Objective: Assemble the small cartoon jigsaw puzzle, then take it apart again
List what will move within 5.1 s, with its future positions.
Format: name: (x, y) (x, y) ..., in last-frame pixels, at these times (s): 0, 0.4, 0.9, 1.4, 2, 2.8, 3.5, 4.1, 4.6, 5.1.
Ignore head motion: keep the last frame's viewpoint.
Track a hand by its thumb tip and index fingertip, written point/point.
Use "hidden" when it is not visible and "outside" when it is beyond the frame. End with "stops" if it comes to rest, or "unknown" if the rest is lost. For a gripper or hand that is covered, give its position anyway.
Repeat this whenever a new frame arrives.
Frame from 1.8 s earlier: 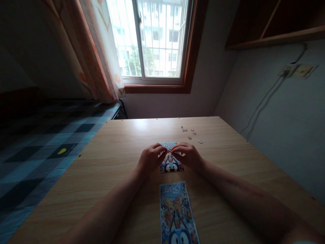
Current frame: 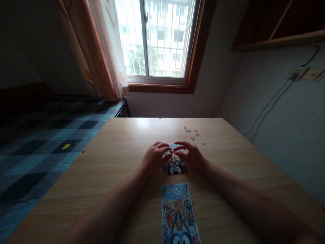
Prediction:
left hand: (171, 154)/(172, 151) (172, 153)/(172, 152) (172, 153)/(173, 151) (171, 153)/(173, 151) (171, 153)/(173, 152) (170, 153)/(173, 154) (160, 148)/(166, 149) (162, 149)/(168, 150) (161, 148)/(166, 147) (161, 147)/(164, 145)
right hand: (175, 154)/(175, 144) (182, 148)/(178, 142) (177, 150)/(176, 149) (175, 152)/(175, 152) (177, 152)/(176, 152) (176, 152)/(175, 152) (181, 144)/(178, 147) (181, 145)/(179, 149) stops

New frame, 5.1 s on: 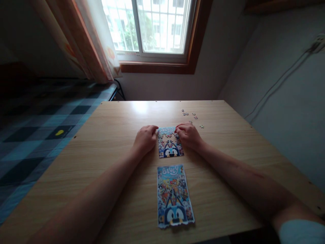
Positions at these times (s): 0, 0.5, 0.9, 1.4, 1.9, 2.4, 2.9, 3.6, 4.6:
small jigsaw piece: (191, 123) (191, 123) (191, 123) (191, 123) (190, 123) (189, 124) (185, 125) (168, 138) (169, 138)
left hand: (156, 131)/(159, 130) (154, 130)/(157, 128) (154, 131)/(157, 128) (154, 131)/(157, 128) (155, 132)/(158, 128) (155, 132)/(158, 128) (156, 133)/(159, 129) (167, 144)/(168, 132) (160, 136)/(163, 130)
right hand: (177, 129)/(175, 133) (195, 109)/(193, 108) (208, 115)/(205, 112) (194, 121)/(192, 118) (190, 125)/(189, 121) (190, 126)/(190, 125) (186, 126)/(186, 126) (171, 139)/(168, 138) (177, 128)/(177, 131)

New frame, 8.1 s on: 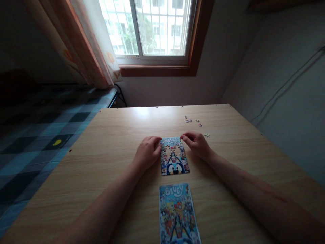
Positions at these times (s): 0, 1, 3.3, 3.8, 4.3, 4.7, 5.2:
right hand: (182, 137)/(181, 141) (180, 139)/(181, 142) (179, 140)/(178, 143) (179, 140)/(179, 143) (190, 126)/(186, 128) (205, 128)/(204, 126) (208, 139)/(207, 137)

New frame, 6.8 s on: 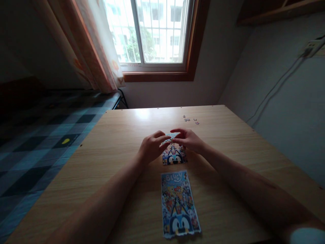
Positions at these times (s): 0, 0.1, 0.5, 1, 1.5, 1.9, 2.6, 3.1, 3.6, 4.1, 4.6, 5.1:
left hand: (169, 143)/(171, 138) (169, 143)/(170, 139) (165, 142)/(166, 140) (165, 143)/(167, 141) (166, 143)/(168, 144) (166, 140)/(167, 143) (166, 140)/(167, 142) (159, 135)/(163, 136) (155, 132)/(158, 133) (156, 133)/(158, 135) stops
right hand: (172, 141)/(169, 133) (172, 140)/(170, 132) (176, 138)/(172, 137) (174, 139)/(172, 140) (174, 140)/(172, 141) (173, 141)/(171, 142) (175, 140)/(173, 142) (176, 139)/(173, 140) (212, 112)/(209, 106) (201, 123)/(199, 116) (202, 124)/(198, 119) (197, 126)/(197, 124)

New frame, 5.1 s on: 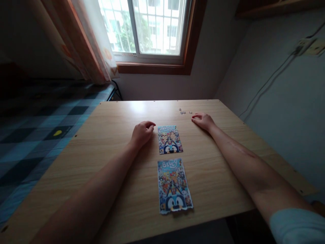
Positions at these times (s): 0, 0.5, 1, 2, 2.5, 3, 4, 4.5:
small jigsaw piece: (192, 117) (193, 118) (184, 124) (180, 129) (177, 130) (174, 129) (176, 136) (176, 137)
left hand: (153, 126)/(156, 126) (152, 126)/(156, 127) (152, 127)/(156, 128) (152, 128)/(156, 129) (152, 128)/(156, 129) (152, 128)/(156, 129) (164, 143)/(166, 130) (165, 145)/(166, 131)
right hand: (192, 119)/(192, 118) (195, 120)/(193, 118) (184, 127)/(182, 124) (182, 133)/(181, 133) (182, 134)/(177, 134) (176, 133)/(174, 135) (178, 141)/(176, 138) (178, 142)/(176, 140)

